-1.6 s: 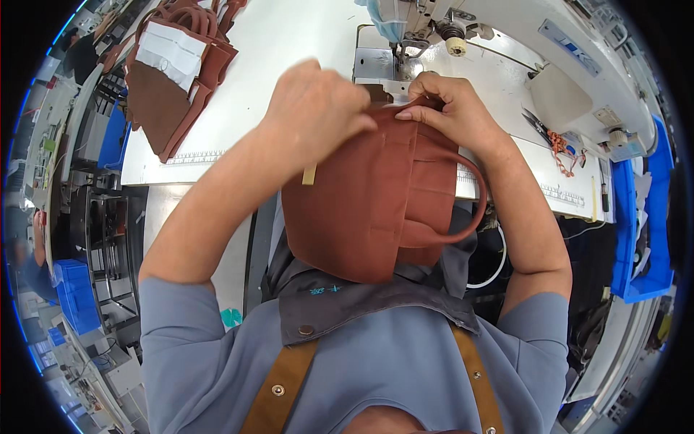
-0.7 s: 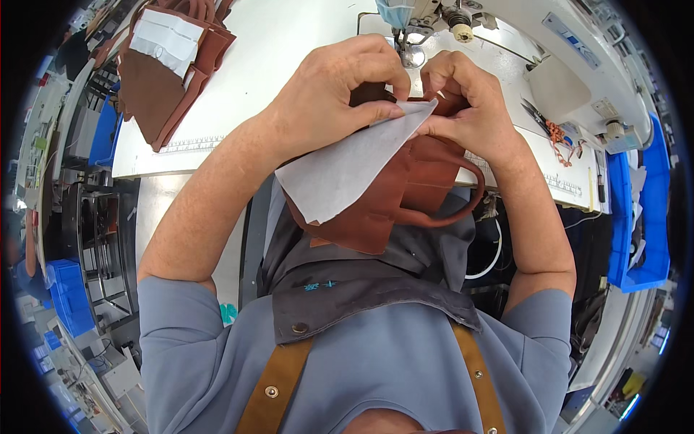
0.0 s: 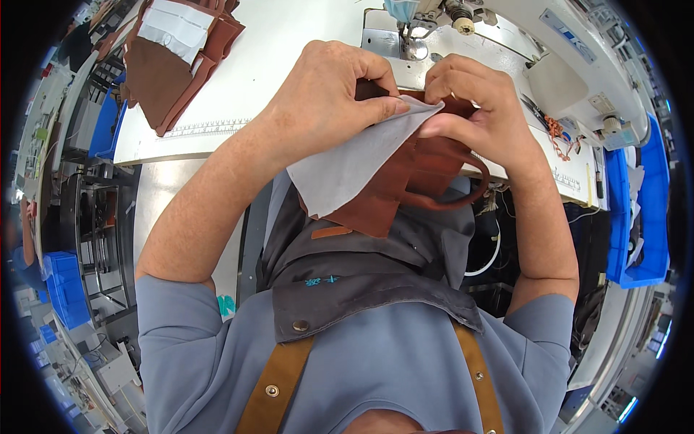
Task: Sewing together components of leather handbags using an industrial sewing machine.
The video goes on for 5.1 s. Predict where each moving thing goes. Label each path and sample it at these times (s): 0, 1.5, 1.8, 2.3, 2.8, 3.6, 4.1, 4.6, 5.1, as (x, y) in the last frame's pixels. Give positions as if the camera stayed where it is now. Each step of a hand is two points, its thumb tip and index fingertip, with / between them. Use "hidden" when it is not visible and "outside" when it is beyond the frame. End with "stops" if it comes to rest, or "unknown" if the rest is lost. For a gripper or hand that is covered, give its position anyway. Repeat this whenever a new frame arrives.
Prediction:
brown leather handbag panel with handle and lining: (380, 168) (380, 147) (382, 142) (376, 147) (391, 143) (385, 142) (380, 139) (380, 133) (331, 60)
left hand: (397, 112)/(381, 103) (394, 111)/(388, 94) (396, 103)/(384, 90) (396, 63)/(381, 56) (395, 48)/(391, 44) (395, 45)/(383, 40) (392, 41)/(386, 38) (390, 36)/(381, 28) (388, 67)/(389, 38)
right hand: (418, 124)/(439, 99) (428, 112)/(445, 116) (425, 104)/(443, 106) (420, 63)/(414, 55) (432, 68)/(421, 60) (430, 64)/(420, 58) (427, 61)/(418, 55) (427, 57)/(415, 52) (405, 82)/(404, 68)

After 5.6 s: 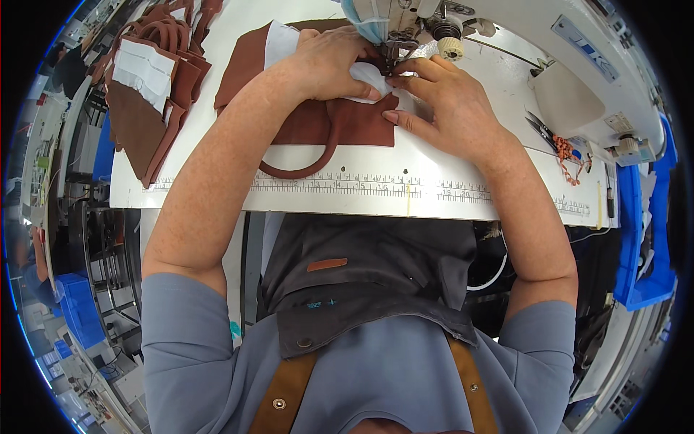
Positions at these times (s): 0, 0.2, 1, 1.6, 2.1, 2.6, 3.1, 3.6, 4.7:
brown leather handbag panel with handle and lining: (309, 92) (309, 95) (302, 91) (302, 89) (305, 83) (307, 82) (301, 76) (307, 71) (305, 72)
left hand: (372, 100)/(366, 62) (372, 100)/(368, 62) (374, 112)/(373, 88) (362, 104)/(379, 82) (376, 68)/(379, 68) (373, 93)/(377, 85) (368, 78)/(374, 71) (373, 75)/(376, 69) (373, 81)/(375, 74)
right hand: (392, 114)/(400, 84) (394, 116)/(398, 85) (400, 109)/(394, 85) (402, 104)/(401, 81) (392, 98)/(397, 79) (401, 98)/(401, 87) (406, 92)/(401, 78) (418, 71)/(422, 70) (458, 43)/(436, 65)

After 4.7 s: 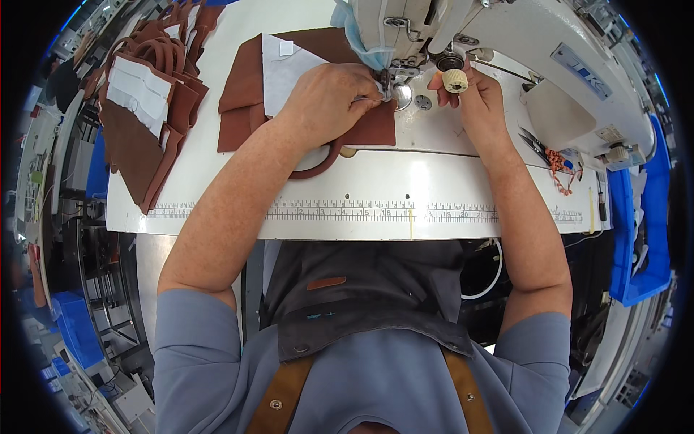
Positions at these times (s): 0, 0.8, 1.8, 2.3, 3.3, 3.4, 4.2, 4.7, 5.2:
brown leather handbag panel with handle and lining: (301, 95) (287, 221) (298, 192) (298, 182) (319, 236) (334, 240) (344, 274) (342, 260) (287, 222)
left hand: (369, 103)/(371, 97) (327, 138)/(318, 130) (211, 189)/(215, 171) (367, 248)/(360, 223) (367, 170)/(344, 147) (371, 178)/(346, 160) (327, 226)/(297, 224) (314, 197)/(313, 188) (310, 124)/(308, 116)
right hand: (453, 64)/(431, 85) (426, 76)/(423, 98) (364, 126)/(351, 124) (374, 128)/(375, 127) (384, 176)/(386, 160) (387, 180)/(388, 168) (388, 231)/(410, 232) (377, 228)/(402, 233) (347, 170)/(342, 152)

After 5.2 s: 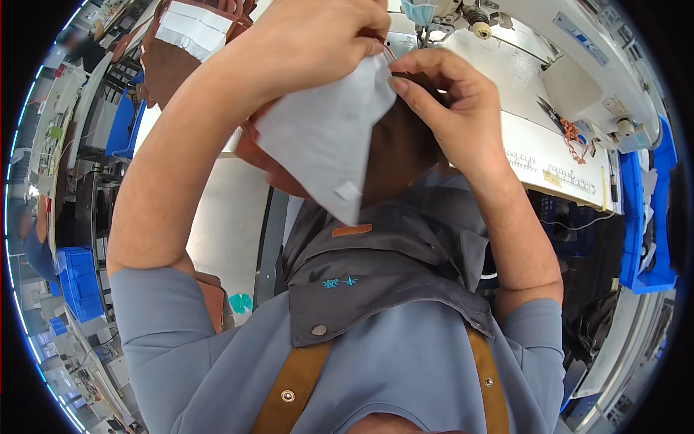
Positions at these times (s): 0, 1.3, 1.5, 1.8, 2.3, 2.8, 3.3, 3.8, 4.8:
brown leather handbag panel with handle and lining: (336, 130) (321, 119) (323, 121) (324, 118) (349, 98) (351, 89) (351, 89) (349, 83) (347, 50)
left hand: (367, 51)/(365, 47) (386, 79)/(389, 72) (383, 86)/(393, 80) (388, 85)/(397, 78) (410, 57)/(413, 48) (414, 50)/(414, 43) (411, 48)/(410, 42) (405, 73)/(412, 58) (401, 48)/(406, 37)
right hand: (397, 85)/(394, 69) (409, 122)/(405, 105) (410, 123)/(406, 106) (413, 119)/(409, 103) (434, 86)/(430, 73) (432, 82)/(430, 68) (432, 81)/(429, 66) (432, 85)/(431, 72) (435, 73)/(432, 61)

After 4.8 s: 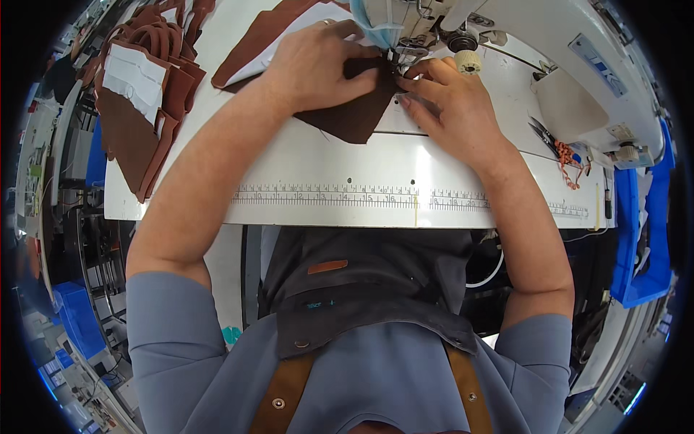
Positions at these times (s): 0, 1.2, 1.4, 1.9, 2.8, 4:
brown leather handbag panel with handle and lining: (309, 71) (306, 142) (328, 142) (302, 154) (203, 320) (203, 320)
left hand: (367, 71)/(373, 55) (363, 165)/(346, 118) (282, 81)/(251, 66) (183, 204)/(179, 177) (182, 372)/(180, 362) (156, 25)/(158, 38)
right hand: (409, 100)/(404, 85) (401, 124)/(386, 104) (401, 123)/(383, 112) (431, 90)/(417, 79) (435, 81)/(417, 68) (421, 117)/(405, 106)

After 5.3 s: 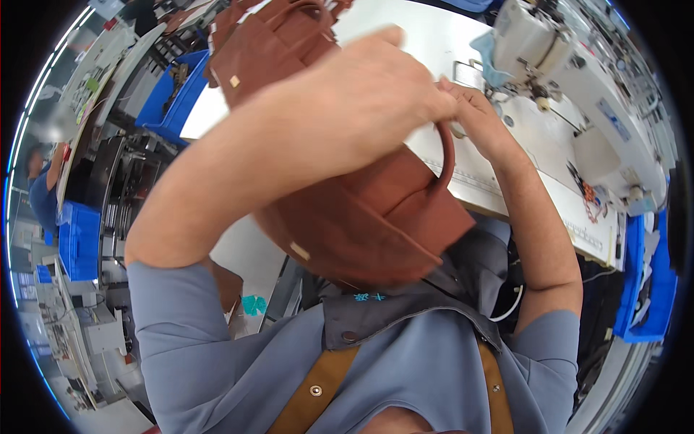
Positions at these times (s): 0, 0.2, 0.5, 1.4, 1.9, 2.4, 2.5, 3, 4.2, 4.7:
brown leather handbag panel with handle and lining: (363, 206) (405, 171) (438, 201) (454, 196) (463, 205) (461, 208) (460, 209) (467, 203) (464, 194) (453, 194)
left hand: (415, 109)/(423, 111) (492, 168)/(493, 169) (524, 221)/(528, 222) (461, 141)/(451, 124) (483, 176)/(489, 155) (481, 185)/(474, 169) (479, 180)/(469, 168) (484, 176)/(473, 166) (483, 151)/(474, 129) (472, 108)/(466, 101)
right hand: (442, 82)/(419, 102) (497, 86)/(463, 108) (478, 136)/(472, 124) (482, 144)/(487, 134) (502, 178)/(511, 169) (502, 191)/(512, 180) (503, 187)/(512, 179) (510, 184)/(512, 178) (506, 158)/(516, 153) (500, 127)/(490, 118)

